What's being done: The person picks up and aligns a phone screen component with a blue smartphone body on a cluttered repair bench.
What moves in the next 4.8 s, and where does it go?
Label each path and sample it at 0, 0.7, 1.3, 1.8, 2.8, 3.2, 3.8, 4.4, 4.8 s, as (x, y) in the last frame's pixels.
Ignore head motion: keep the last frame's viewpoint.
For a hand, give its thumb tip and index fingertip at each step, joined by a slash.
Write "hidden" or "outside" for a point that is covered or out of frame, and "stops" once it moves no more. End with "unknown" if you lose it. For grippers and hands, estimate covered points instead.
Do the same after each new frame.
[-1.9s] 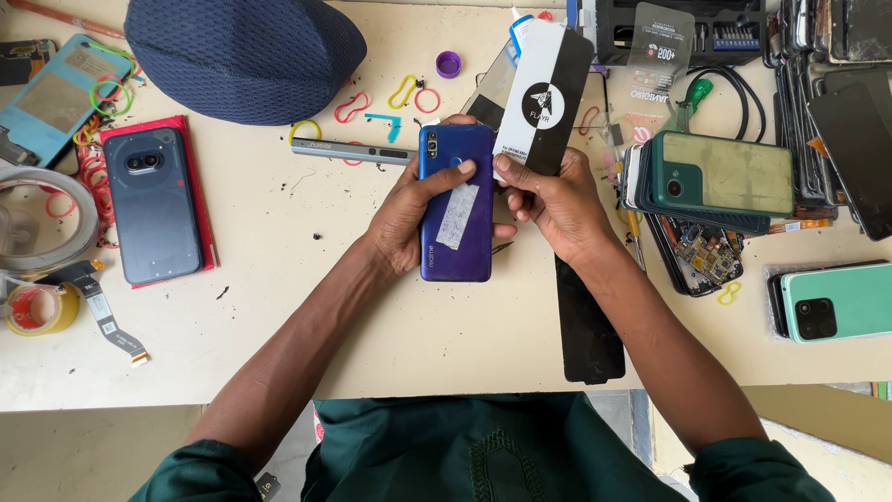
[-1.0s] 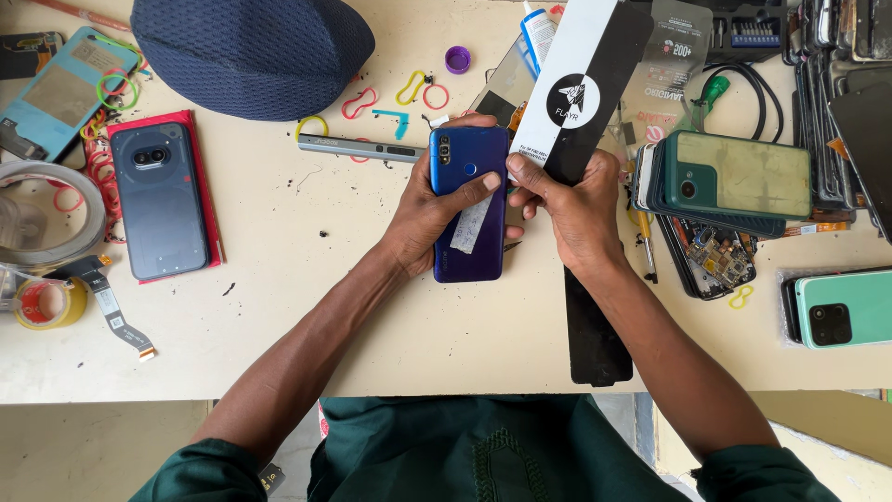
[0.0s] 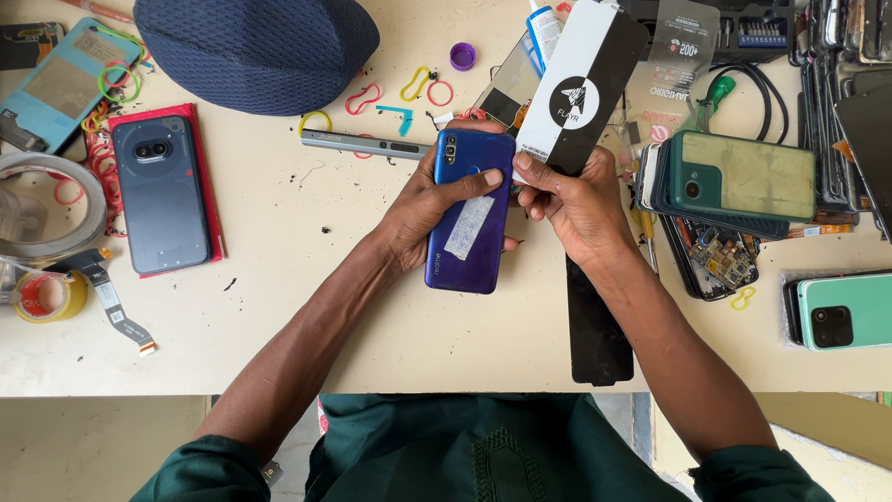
blue-purple smartphone with tape label: (470, 211) (466, 220) (464, 224) (464, 232) (471, 237) (473, 220) (468, 215) (471, 217) (464, 208)
black and white FLAYR screen protector sheet: (574, 102) (567, 100) (550, 97) (541, 112) (525, 101) (537, 84) (557, 104) (564, 115) (577, 121)
left hand: (498, 183)/(494, 129) (506, 198)/(512, 148) (506, 185)/(510, 154) (519, 208)/(509, 200) (528, 215)/(528, 210) (513, 169)/(529, 187) (490, 151)/(509, 158) (470, 144)/(492, 158) (459, 143)/(474, 116)
right hand: (522, 160)/(526, 164) (528, 162)/(529, 154) (527, 164)/(535, 163) (526, 182)/(544, 172) (519, 170)/(535, 172) (540, 148)/(539, 160) (523, 170)/(530, 162) (517, 172)/(524, 162) (509, 168)/(525, 145)

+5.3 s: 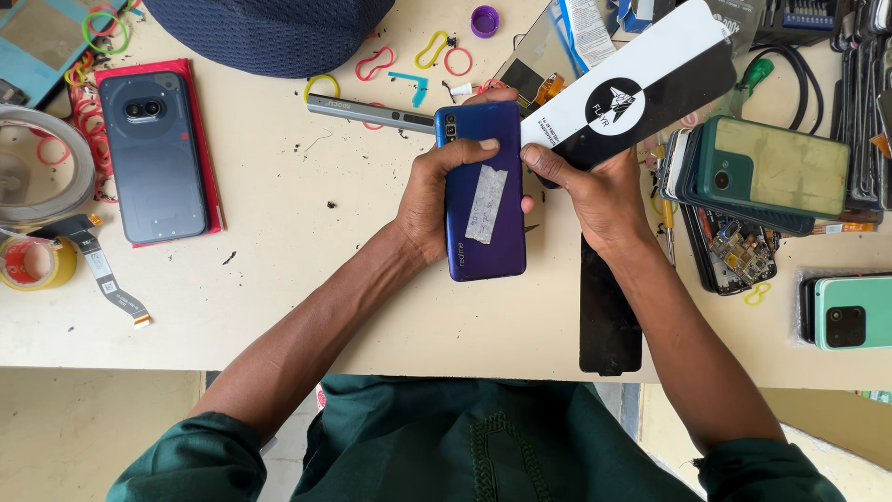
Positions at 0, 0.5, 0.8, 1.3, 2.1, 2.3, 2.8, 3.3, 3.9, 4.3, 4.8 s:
blue-purple smartphone with tape label: (482, 191) (478, 196) (477, 199) (476, 207) (464, 186) (462, 187) (460, 191) stops
black and white FLAYR screen protector sheet: (619, 103) (600, 104) (587, 107) (595, 105) (545, 116) (546, 117) (544, 120) (541, 123) stops
left hand: (491, 150)/(512, 95) (487, 138)/(501, 106) (485, 135)/(498, 114) (495, 138)/(508, 119) (471, 117)/(493, 103) (474, 120)/(495, 102) (474, 136)/(490, 111) (472, 163)/(483, 116) (469, 171)/(481, 117) (460, 169)/(478, 118) (456, 166)/(479, 114)
right hand: (531, 156)/(546, 126) (529, 156)/(543, 130) (527, 157)/(535, 139) (523, 184)/(527, 146) (505, 193)/(512, 177) (505, 194)/(509, 172) (504, 199)/(508, 173) (502, 200)/(507, 176) (502, 202)/(508, 179) (504, 204)/(510, 175) (503, 202)/(511, 170)

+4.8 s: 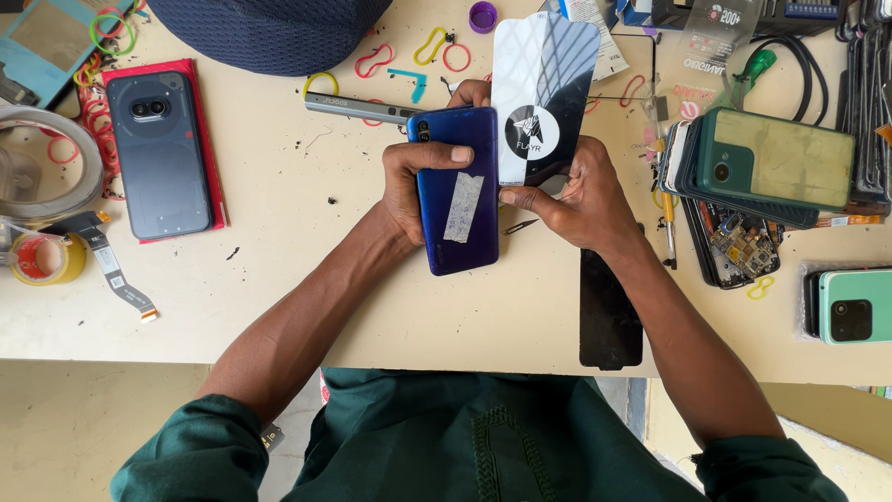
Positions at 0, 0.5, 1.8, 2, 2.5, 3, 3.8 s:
blue-purple smartphone with tape label: (457, 191) (453, 187) (472, 172) (477, 175) (499, 162) (479, 159) (460, 161)
black and white FLAYR screen protector sheet: (538, 114) (534, 109) (555, 89) (569, 94) (592, 79) (575, 85) (554, 104)
left hand: (455, 160)/(479, 107) (451, 156)/(470, 108) (475, 106)/(484, 69) (477, 101)/(492, 92) (492, 153)/(544, 136) (485, 153)/(513, 119) (458, 132)/(486, 99)
right hand: (504, 196)/(512, 163) (501, 195)/(507, 170) (510, 171)/(519, 158) (511, 165)/(523, 151) (540, 139)/(554, 135) (521, 161)/(524, 120) (517, 194)/(518, 151)

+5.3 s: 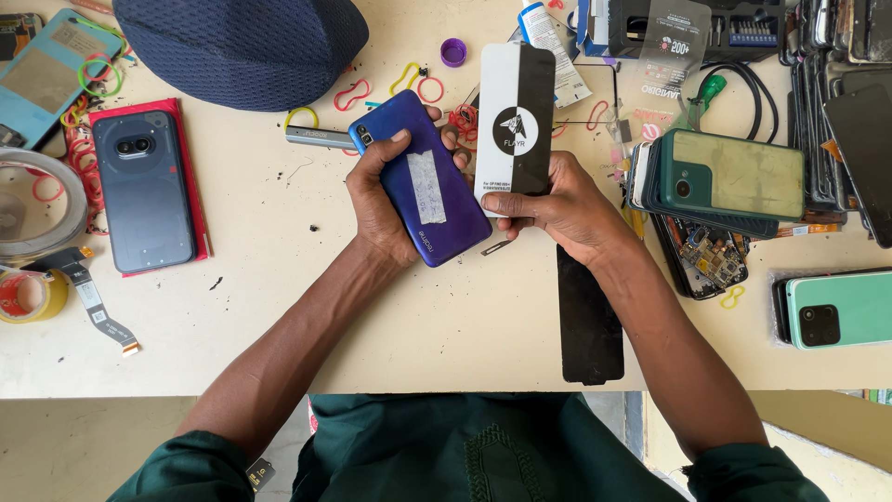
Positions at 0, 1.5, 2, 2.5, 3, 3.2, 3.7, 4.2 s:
blue-purple smartphone with tape label: (421, 179) (416, 176) (424, 185) (412, 171) (394, 159) stops
black and white FLAYR screen protector sheet: (514, 131) (550, 155) (558, 176) (527, 133) (536, 134) (534, 127) (540, 143) (548, 147)
left hand: (404, 137)/(432, 114) (416, 164)/(438, 115) (413, 151)/(445, 127) (402, 135)/(436, 115) (381, 124)/(412, 99) (379, 122)/(408, 98) (395, 133)/(409, 97) (401, 133)/(408, 94)
right hand: (486, 203)/(490, 192) (483, 208)/(504, 164) (482, 206)/(494, 184) (472, 204)/(481, 188) (483, 199)/(497, 173) (487, 192)/(497, 173) (483, 199)/(493, 164) (481, 198)/(498, 155)

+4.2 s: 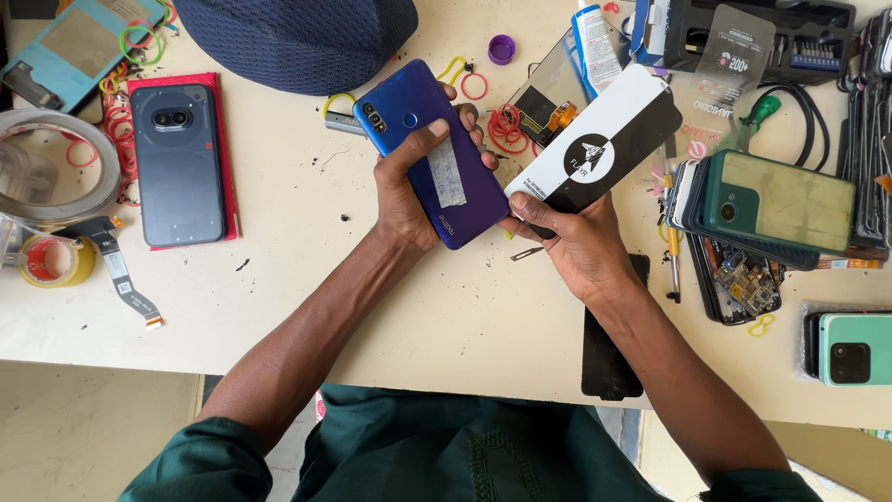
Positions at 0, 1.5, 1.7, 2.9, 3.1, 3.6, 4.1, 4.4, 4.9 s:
blue-purple smartphone with tape label: (432, 155) (461, 169) (463, 168) (461, 172) (465, 178) (469, 172) (498, 202) (497, 207) (509, 224)
black and white FLAYR screen protector sheet: (591, 156) (552, 131) (553, 130) (564, 121) (549, 123) (550, 136) (630, 86) (620, 79) (622, 81)
left hand: (445, 132)/(453, 93) (484, 152)/(495, 119) (488, 153)/(499, 119) (473, 151)/(483, 120) (476, 154)/(486, 121) (485, 153)/(500, 122) (519, 189)/(541, 163) (519, 201)/(545, 172) (532, 210)/(557, 199)
right hand: (517, 203)/(537, 160) (521, 202)/(527, 189) (521, 201)/(527, 187) (529, 190)/(537, 183) (525, 192)/(533, 184) (535, 191)/(545, 188) (567, 155)/(563, 160) (565, 161)/(569, 162) (571, 165)/(579, 165)

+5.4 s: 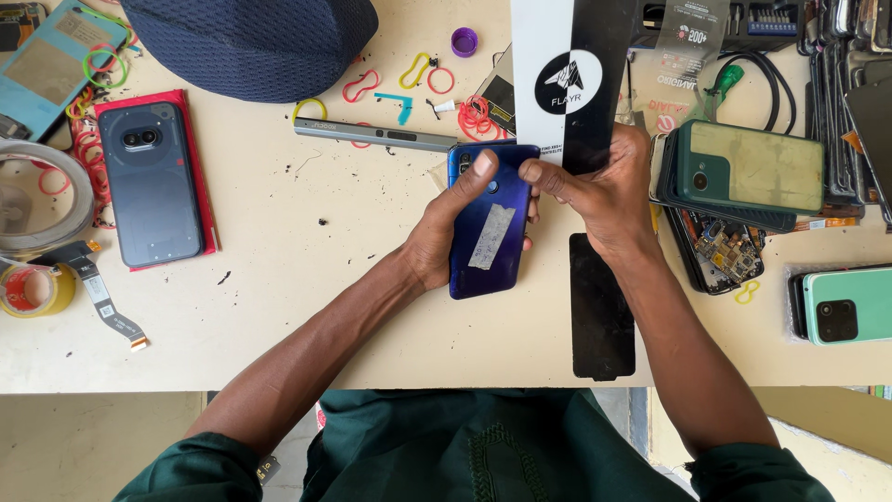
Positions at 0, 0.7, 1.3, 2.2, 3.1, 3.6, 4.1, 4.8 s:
blue-purple smartphone with tape label: (489, 220) (491, 223) (492, 229) (492, 231) (467, 214) (452, 185) (438, 176) (422, 177)
black and white FLAYR screen protector sheet: (569, 81) (546, 93) (545, 87) (519, 111) (597, 60) (489, 117) stops
left hand: (480, 159)/(528, 184) (470, 144)/(537, 174) (442, 134)/(541, 172) (467, 151)/(534, 177) (418, 127)/(501, 169) (435, 138)/(487, 134) (410, 130)/(456, 116) (383, 131)/(438, 122)
right hand: (519, 170)/(532, 158) (516, 165)/(530, 173) (529, 165)/(547, 184) (503, 197)/(517, 178) (542, 144)/(555, 144) (528, 202)/(550, 100) (473, 208)/(482, 149) (485, 270)/(461, 162)

